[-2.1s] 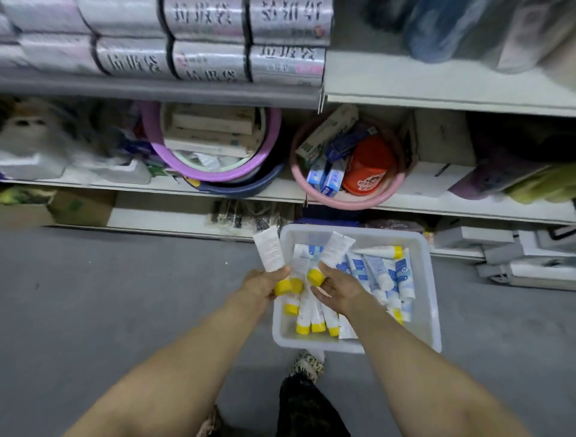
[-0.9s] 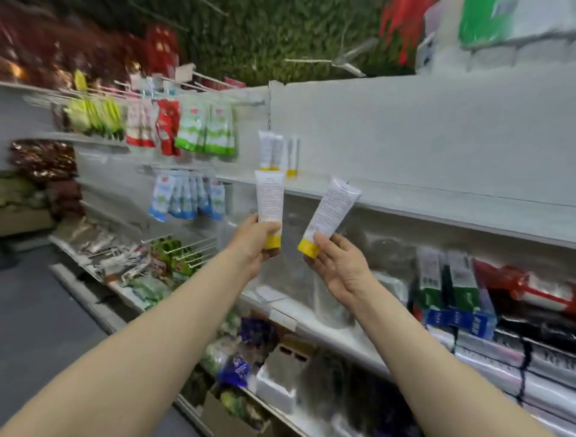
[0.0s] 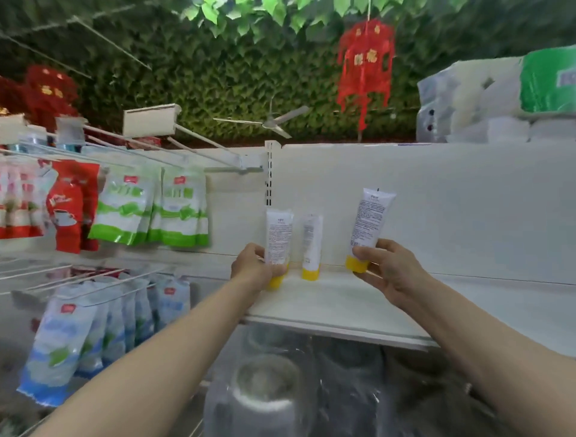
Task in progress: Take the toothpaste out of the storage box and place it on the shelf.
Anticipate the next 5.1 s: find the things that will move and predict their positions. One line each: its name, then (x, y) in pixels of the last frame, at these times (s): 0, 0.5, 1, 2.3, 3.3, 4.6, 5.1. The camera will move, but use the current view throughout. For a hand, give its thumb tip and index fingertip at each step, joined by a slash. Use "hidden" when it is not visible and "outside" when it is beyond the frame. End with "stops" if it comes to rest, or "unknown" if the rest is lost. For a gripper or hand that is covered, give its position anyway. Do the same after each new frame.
white toothpaste tube with yellow cap: (368, 229) (346, 231) (340, 242) (341, 243) (335, 243) hidden hidden
right hand: (353, 252)/(362, 243) (337, 245)/(350, 242) (334, 258)/(345, 253) (334, 259)/(344, 259) (354, 253)/(368, 256) unknown

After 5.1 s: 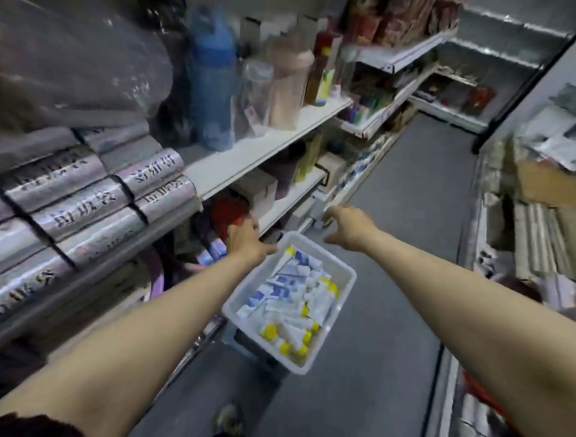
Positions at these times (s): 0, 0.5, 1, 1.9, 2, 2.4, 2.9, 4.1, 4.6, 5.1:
white toothpaste tube with yellow cap: hidden hidden (291, 328) (290, 324) (291, 325) (295, 320) (294, 326) (294, 327) (294, 324) (270, 318)
white toothpaste tube with yellow cap: (321, 302) (321, 302) (321, 302) (321, 302) (321, 302) (321, 302) (318, 312) (316, 315) (318, 309) (298, 294)
left hand: (280, 248)/(256, 228) (286, 298)/(266, 297) (296, 317)/(284, 337) (292, 321)/(286, 332) (293, 320)/(284, 334) (300, 319)/(292, 331) (294, 318)/(288, 333) (294, 316)/(290, 335) (292, 314)/(291, 333) (277, 312)/(276, 318)
right hand: (325, 238)/(327, 218) (318, 276)/(317, 269) (319, 292)/(318, 290) (315, 299)/(322, 299) (315, 297)/(324, 299) (316, 298)/(323, 300) (316, 303)/(316, 303) (314, 313)/(307, 310) (315, 312)/(318, 310) (299, 294)/(296, 296)

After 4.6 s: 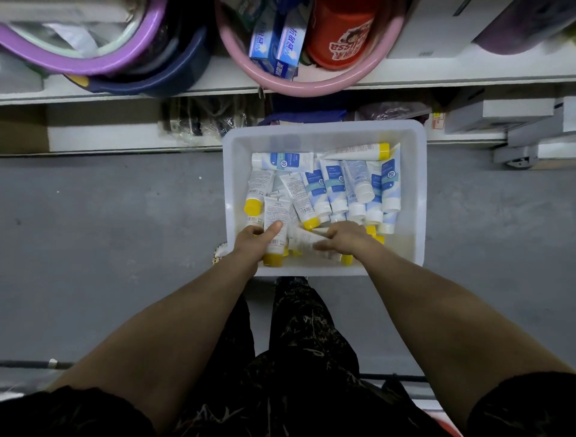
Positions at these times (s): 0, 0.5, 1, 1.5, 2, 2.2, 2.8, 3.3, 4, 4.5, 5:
white toothpaste tube with yellow cap: (275, 230) (216, 203) outside hidden hidden hidden hidden hidden hidden hidden hidden
white toothpaste tube with yellow cap: (321, 245) (267, 223) outside hidden hidden hidden hidden hidden hidden hidden hidden
left hand: (281, 220)/(269, 231) (230, 206)/(227, 210) outside unknown
right hand: (312, 245)/(324, 245) (279, 218)/(281, 215) outside unknown

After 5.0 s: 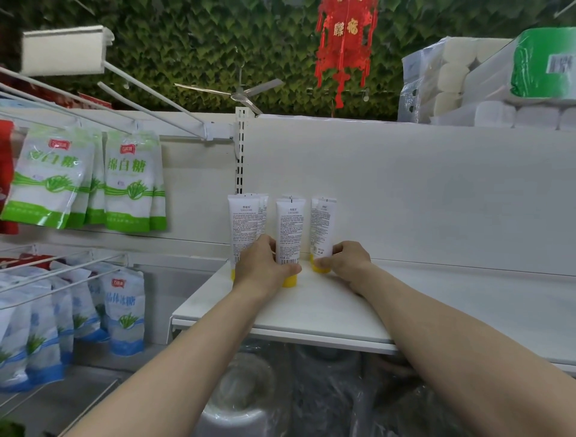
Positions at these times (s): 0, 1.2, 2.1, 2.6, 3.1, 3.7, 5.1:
left hand: (301, 266)/(282, 251) (474, 314)/(451, 256) unknown
right hand: (314, 265)/(324, 258) outside unknown

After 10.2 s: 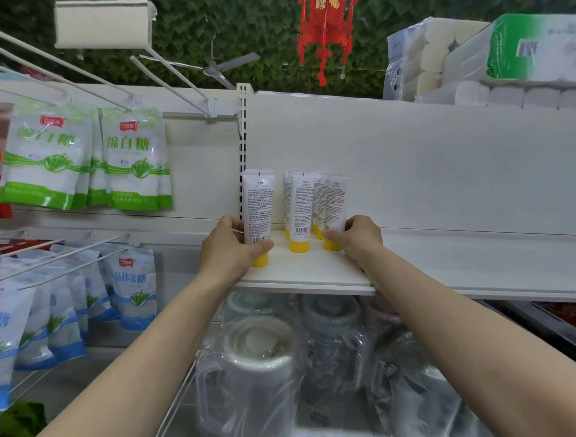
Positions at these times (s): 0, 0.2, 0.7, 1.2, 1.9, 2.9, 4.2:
left hand: (273, 241)/(248, 228) (273, 241)/(248, 227) (270, 243)/(248, 230) (293, 213)/(245, 185) outside outside outside
right hand: (322, 229)/(337, 230) (322, 229)/(338, 230) (322, 231)/(338, 230) (398, 226)/(420, 209) outside outside outside

